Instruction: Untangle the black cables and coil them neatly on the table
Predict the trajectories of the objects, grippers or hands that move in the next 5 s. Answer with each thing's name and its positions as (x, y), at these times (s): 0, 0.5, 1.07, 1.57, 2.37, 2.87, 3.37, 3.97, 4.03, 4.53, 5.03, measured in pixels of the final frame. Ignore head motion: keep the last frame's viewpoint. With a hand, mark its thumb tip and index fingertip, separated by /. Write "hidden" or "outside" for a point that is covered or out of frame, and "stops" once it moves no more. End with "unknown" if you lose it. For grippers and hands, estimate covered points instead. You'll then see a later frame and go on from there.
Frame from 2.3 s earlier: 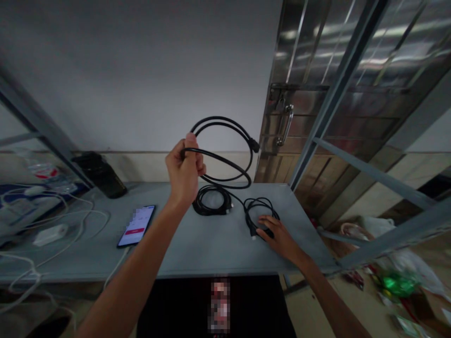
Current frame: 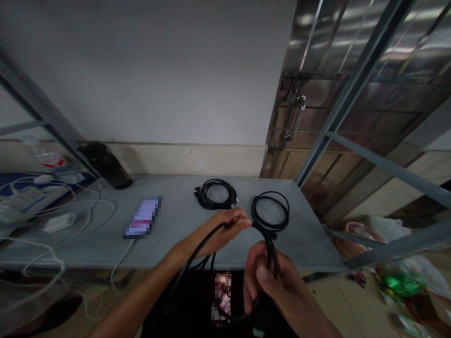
black cable: (229, 258) (228, 267) (261, 248) (228, 251) (241, 255) (219, 232) (229, 256) (220, 245) (221, 244) (218, 230) (216, 189)
left hand: (251, 220)/(244, 232) (240, 223)/(239, 221) (213, 277)/(217, 261) (198, 250)/(197, 245) (229, 277)/(235, 289) (129, 241)/(136, 242) unknown
right hand: (257, 268)/(247, 271) (208, 272)/(210, 272) (297, 235)/(284, 257) (227, 260)/(215, 263) (253, 221)/(234, 231) (304, 227)/(292, 238) (368, 238)/(350, 239) (256, 262)/(243, 265) (242, 265)/(231, 270) (217, 265)/(218, 253) (219, 202)/(218, 201)

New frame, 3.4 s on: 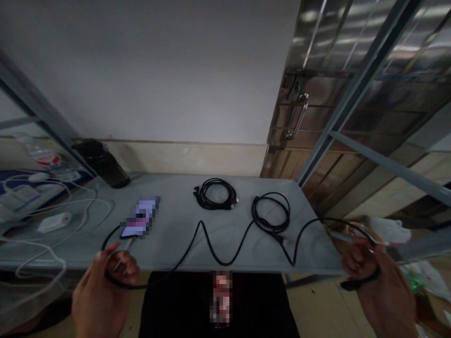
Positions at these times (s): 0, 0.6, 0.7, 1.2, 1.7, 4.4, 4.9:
black cable: (229, 258) (220, 249) (220, 247) (218, 231) (216, 188) (215, 192) (217, 194)
right hand: (375, 242)/(355, 243) (257, 267)/(244, 269) (243, 270)/(231, 275) (216, 269)/(218, 256) (219, 203)/(218, 201) unknown

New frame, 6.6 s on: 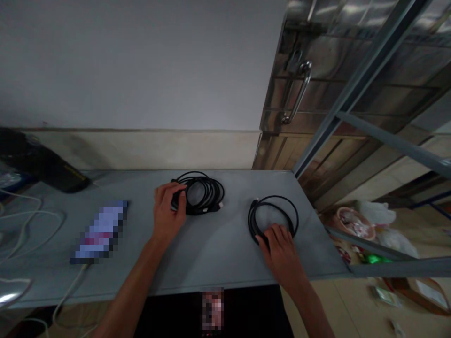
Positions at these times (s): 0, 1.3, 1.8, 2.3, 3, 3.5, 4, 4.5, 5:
black cable: (273, 221) (249, 252) (240, 266) (242, 271) (207, 259) (199, 248) (205, 209) (208, 213) (217, 161)
left hand: (185, 193)/(186, 188) (143, 295)/(141, 298) (85, 304)/(88, 296) (117, 307)/(114, 308) (193, 248)/(207, 222) (193, 232)/(194, 225) (202, 203)/(197, 218) (202, 206)/(194, 226) (196, 184)/(193, 172)
right hand: (258, 238)/(263, 241) (359, 255)/(325, 245) unknown

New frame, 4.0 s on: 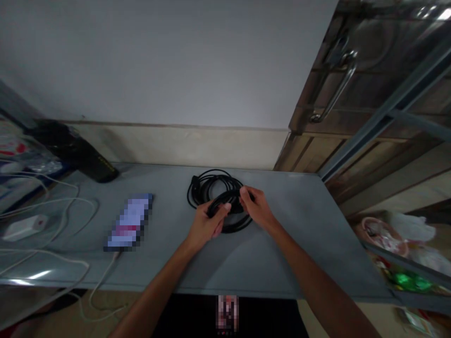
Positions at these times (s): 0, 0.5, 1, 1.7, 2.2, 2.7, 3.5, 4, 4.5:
black cable: (215, 192) (215, 192) (215, 192) (215, 192) (215, 192) (215, 192) (235, 202) stops
black cable: (230, 209) (236, 214) (252, 162) (228, 195) (235, 197) stops
black cable: (216, 192) (216, 192) (216, 192) (216, 192) (216, 192) (216, 192) (234, 203) stops
left hand: (228, 204)/(220, 218) (233, 207)/(221, 227) (216, 181)/(213, 169) (216, 184)/(223, 177) (230, 189)/(223, 177) (222, 188)/(222, 179) (222, 195)/(226, 175) (227, 187)/(223, 184) (219, 175)/(217, 176)
right hand: (240, 187)/(240, 204) (244, 191)/(239, 224) (281, 139)/(286, 176) (214, 220)/(225, 203) (216, 236)/(226, 209) (225, 223)/(228, 213) (246, 193)/(245, 179) (248, 194)/(243, 182) (259, 174)/(256, 176)

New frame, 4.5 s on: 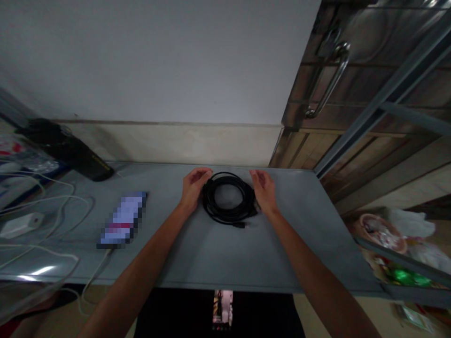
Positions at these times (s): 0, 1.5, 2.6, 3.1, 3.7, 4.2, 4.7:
left hand: (212, 172)/(211, 172) (182, 166)/(186, 166) stops
right hand: (253, 171)/(251, 173) (281, 165)/(272, 180) stops

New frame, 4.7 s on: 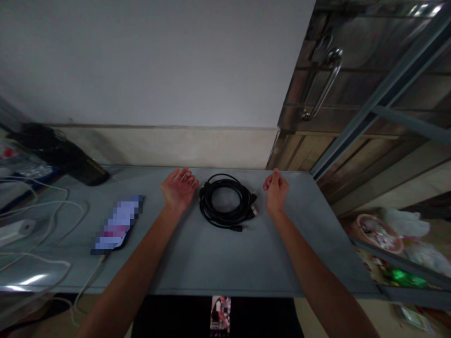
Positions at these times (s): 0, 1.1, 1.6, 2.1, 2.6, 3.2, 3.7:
black cable: (226, 202) (226, 202) (226, 202) (225, 201) (250, 203) (251, 212) (251, 212)
black cable: (226, 200) (226, 200) (226, 200) (226, 199) (255, 197) (263, 196) (301, 162)
black cable: (226, 203) (226, 203) (226, 203) (225, 203) (250, 205) (249, 216) (249, 216)
right hand: (278, 168)/(270, 183) (278, 168)/(270, 183) (273, 169)/(266, 184) (208, 245)/(220, 215) (245, 224)/(250, 212) (267, 201)/(272, 203) (319, 155)/(306, 177)

